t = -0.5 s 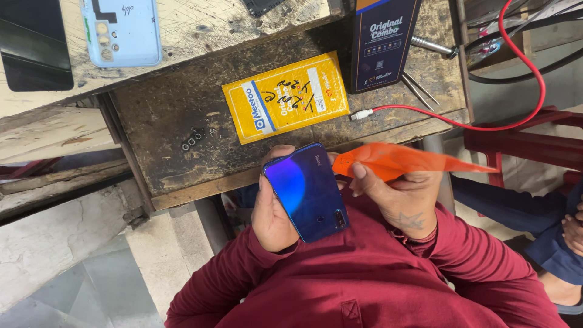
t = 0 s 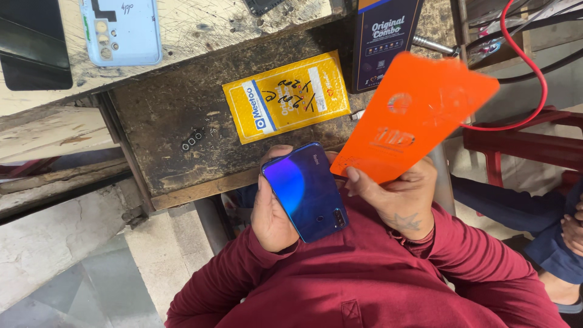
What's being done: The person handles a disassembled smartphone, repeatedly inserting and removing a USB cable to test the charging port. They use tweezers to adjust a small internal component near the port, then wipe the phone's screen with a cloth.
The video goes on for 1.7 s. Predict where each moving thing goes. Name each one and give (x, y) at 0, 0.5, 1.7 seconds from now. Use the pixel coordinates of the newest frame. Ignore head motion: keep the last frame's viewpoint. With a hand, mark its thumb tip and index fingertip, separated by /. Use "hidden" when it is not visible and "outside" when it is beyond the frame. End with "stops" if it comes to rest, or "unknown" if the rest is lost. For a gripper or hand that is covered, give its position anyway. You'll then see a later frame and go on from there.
orange plastic sheet: (412, 118) (409, 121) (396, 128)
right hand: (350, 168)/(351, 165) (340, 177)/(341, 165) (328, 175)/(330, 163)

